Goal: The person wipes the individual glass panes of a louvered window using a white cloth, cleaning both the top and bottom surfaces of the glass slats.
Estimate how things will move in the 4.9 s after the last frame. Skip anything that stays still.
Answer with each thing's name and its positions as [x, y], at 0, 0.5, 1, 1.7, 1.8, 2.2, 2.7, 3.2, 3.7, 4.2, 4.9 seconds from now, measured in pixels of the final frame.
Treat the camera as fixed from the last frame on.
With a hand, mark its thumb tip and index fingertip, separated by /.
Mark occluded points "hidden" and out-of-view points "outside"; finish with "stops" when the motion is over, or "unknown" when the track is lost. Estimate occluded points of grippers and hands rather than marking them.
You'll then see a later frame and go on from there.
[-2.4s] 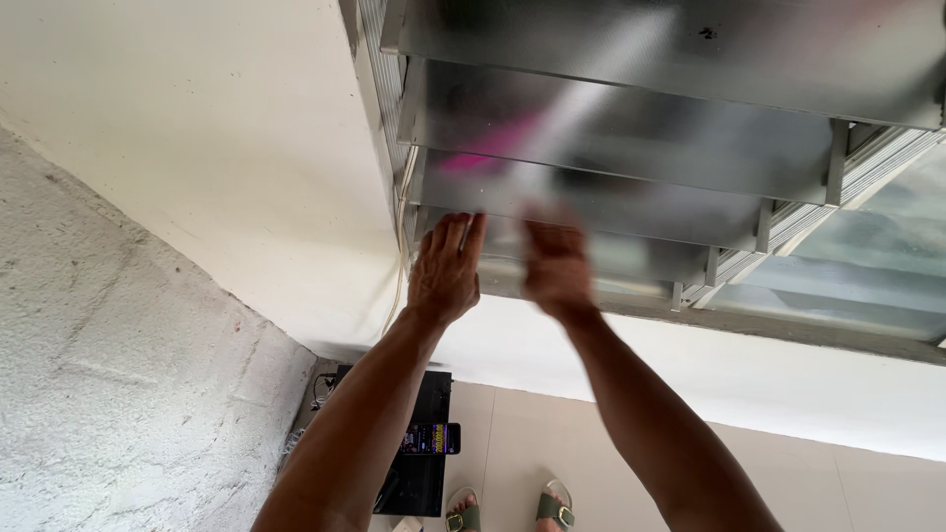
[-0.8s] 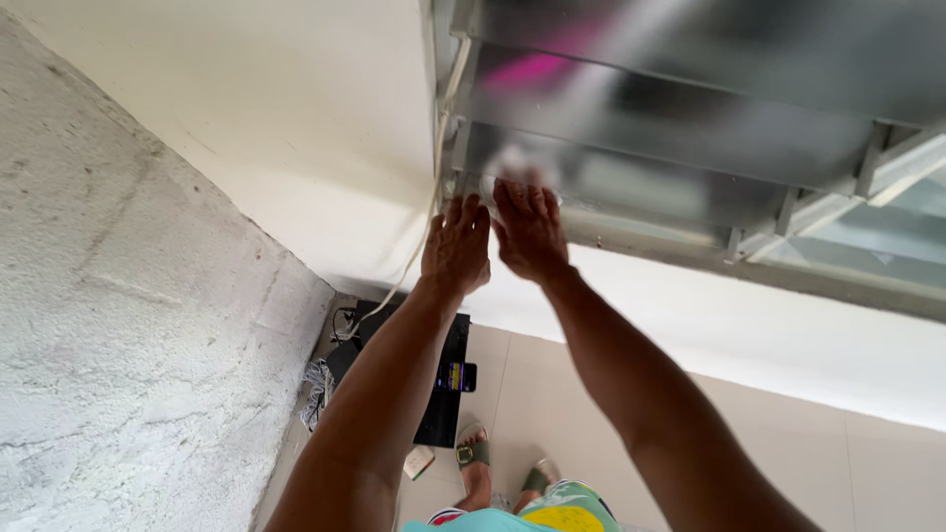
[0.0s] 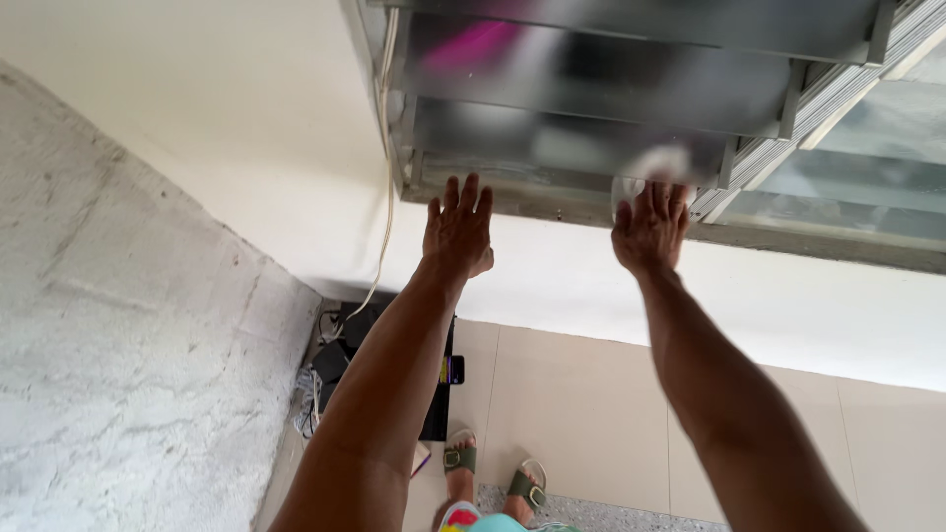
white cloth: [650, 177] [665, 181] [514, 180] [557, 171] [601, 166] [453, 154] [581, 187] [605, 208] [646, 233] [663, 218] [520, 237]
left hand: [474, 249]/[486, 189] [472, 240]/[484, 184] [437, 225]/[444, 167] [434, 224]/[437, 168] [432, 223]/[436, 167] [418, 222]/[434, 165] [499, 221]/[515, 167] [500, 222]/[521, 173] [526, 196]/[535, 159] [485, 215]/[496, 184] [448, 226]/[469, 184]
right hand: [609, 203]/[641, 172] [620, 207]/[655, 175] [514, 218]/[520, 178] [532, 204]/[550, 166] [559, 189]/[586, 164] [459, 215]/[456, 170] [579, 222]/[607, 187] [617, 231]/[609, 200] [661, 225]/[657, 210] [700, 219]/[674, 193] [562, 202]/[556, 208]

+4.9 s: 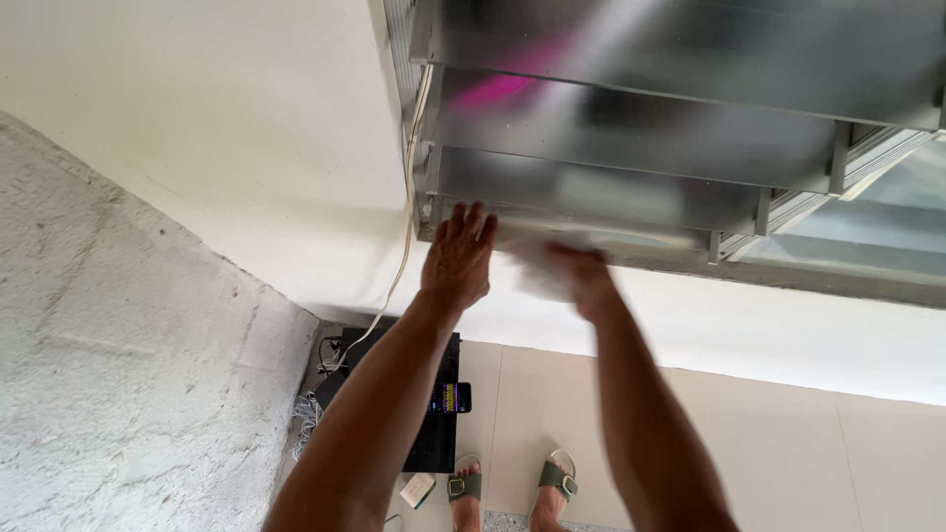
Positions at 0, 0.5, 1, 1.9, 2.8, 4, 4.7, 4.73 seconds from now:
white cloth: [541, 266] [522, 200] [563, 245] [562, 64] [617, 104] [686, 165] [513, 131] [512, 139]
left hand: [469, 257]/[492, 214] [501, 253]/[514, 227] [557, 242]/[542, 213] [482, 164]/[482, 133] [506, 155]/[517, 137] [582, 171]/[598, 144] [471, 166]/[479, 123] [471, 166]/[479, 123]
right hand: [587, 233]/[579, 237] [525, 235]/[534, 200] [582, 223]/[586, 211] [522, 108]/[550, 65] [583, 164]/[592, 116] [749, 167]/[708, 145] [529, 131]/[510, 112] [523, 133]/[509, 117]

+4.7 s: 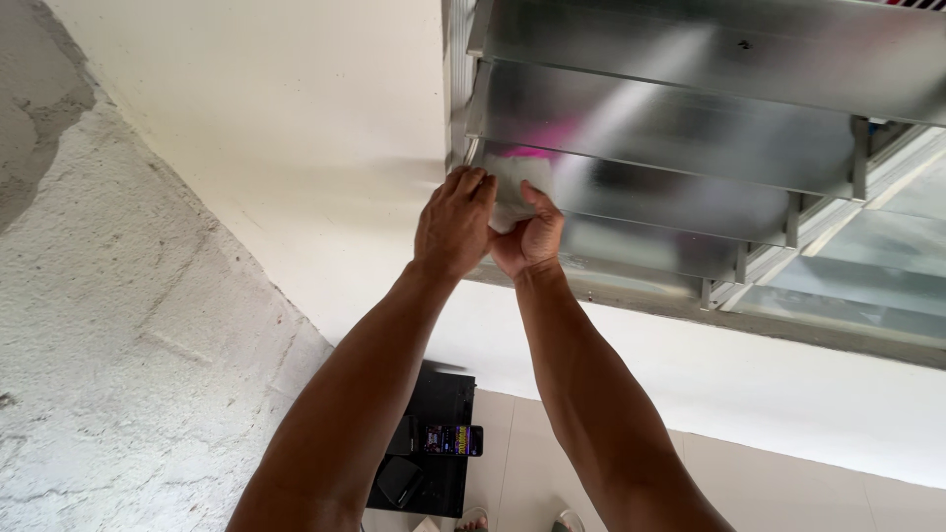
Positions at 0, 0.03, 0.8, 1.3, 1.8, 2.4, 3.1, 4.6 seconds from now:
white cloth: [516, 185] [515, 191] [792, 152] [541, 92] [727, 136] [760, 251] [802, 170] [732, 140]
left hand: [480, 213]/[488, 178] [480, 213]/[488, 178] [516, 152]/[529, 125] [505, 150]/[515, 95] [560, 144]/[589, 100] [568, 144]/[581, 123] [563, 148]/[578, 123] [546, 141]/[558, 100]
right hand: [528, 185]/[513, 170] [523, 186]/[513, 175] [752, 161]/[791, 133] [515, 140]/[520, 93] [681, 168]/[700, 116] [775, 255]/[793, 229] [873, 205]/[837, 147] [735, 146]/[756, 117]

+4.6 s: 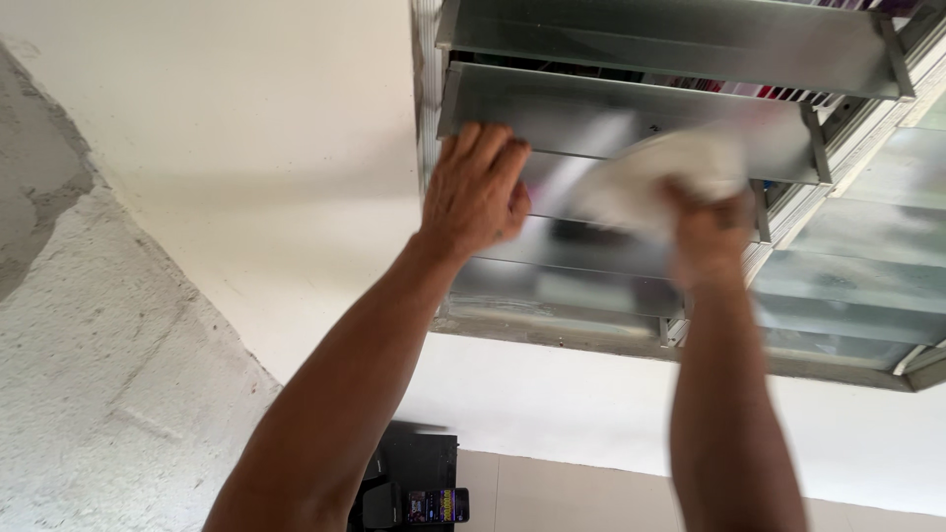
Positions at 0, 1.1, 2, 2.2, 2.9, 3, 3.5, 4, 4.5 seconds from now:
white cloth: [662, 180] [596, 73] [684, 125] [789, 145] [677, 120] [594, 106] [516, 199] [812, 28] [632, 7]
left hand: [510, 191]/[517, 158] [506, 130]/[535, 50] [596, 156]/[619, 134] [597, 156]/[619, 134] [496, 186]/[514, 124] [492, 190]/[507, 130] [498, 129]/[506, 105] [506, 56]/[507, 23] [498, 61]/outside
right hand: [665, 184]/[678, 161] [581, 128]/[596, 82] [765, 151]/[724, 107] [860, 184]/[830, 117] [732, 150]/[709, 98] [647, 131]/[624, 86] [550, 158]/[533, 152] [747, 83]/[776, 36] [617, 68]/[616, 33]

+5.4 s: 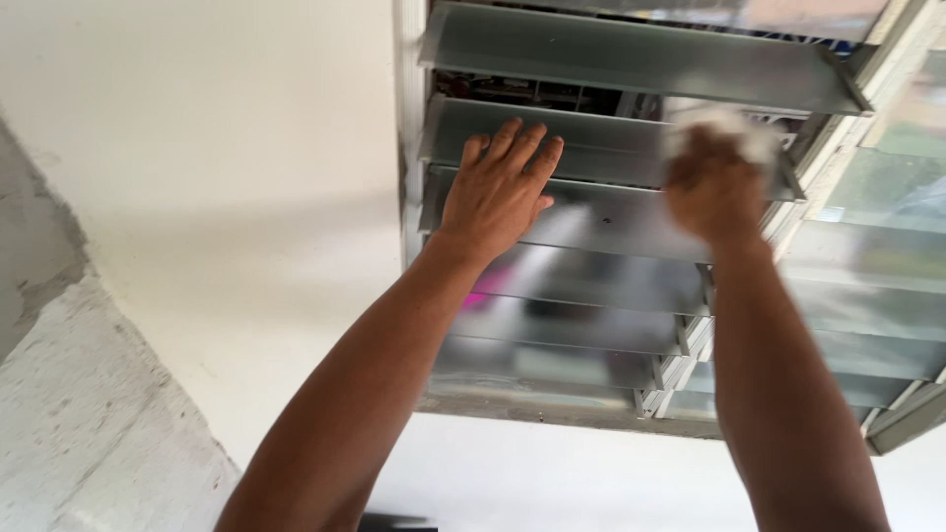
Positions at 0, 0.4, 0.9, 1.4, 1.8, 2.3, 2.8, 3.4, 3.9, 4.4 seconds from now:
white cloth: [717, 136] [710, 163] [720, 158] [732, 160] [499, 122] [559, 160] [572, 46] [544, 50] [758, 181] [634, 54]
left hand: [547, 201]/[553, 141] [553, 181]/[546, 149] [549, 179]/[540, 156] [535, 168]/[533, 155] [476, 177]/[483, 160] [430, 106]/[430, 81] [447, 83]/[428, 45] [449, 86]/[443, 25] [555, 94]/[566, 91] [558, 81]/[565, 83]
right hand: [641, 177]/[632, 147] [707, 201]/[696, 178] [759, 169]/[737, 125] [786, 188]/[769, 131] [541, 137]/[505, 110] [594, 155]/[575, 144] [528, 79]/[571, 44] [539, 78]/[536, 46] [777, 184]/[773, 195] [713, 55]/[681, 28]

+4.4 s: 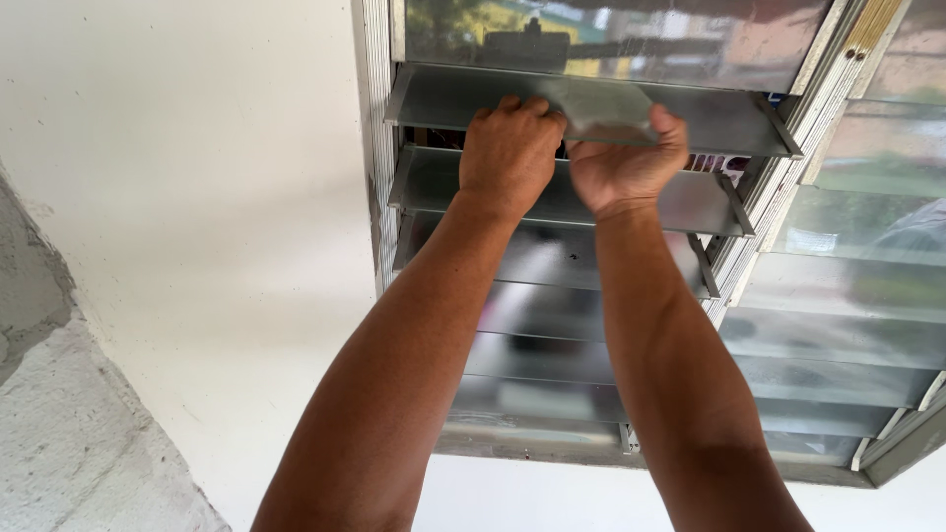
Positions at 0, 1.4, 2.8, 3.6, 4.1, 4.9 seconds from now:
white cloth: [606, 112] [709, 84] outside [731, 60] [727, 188] [676, 166]
left hand: [539, 137]/[545, 138] [469, 126]/[459, 93] [482, 52]/[470, 6] [565, 75]/[555, 37] [743, 201]/[726, 186] [595, 238]/[600, 162]
right hand: [675, 113]/[647, 91] [701, 97]/[743, 101] outside [706, 120]/[698, 114] [770, 172]/[773, 153] [692, 192]/[714, 155]

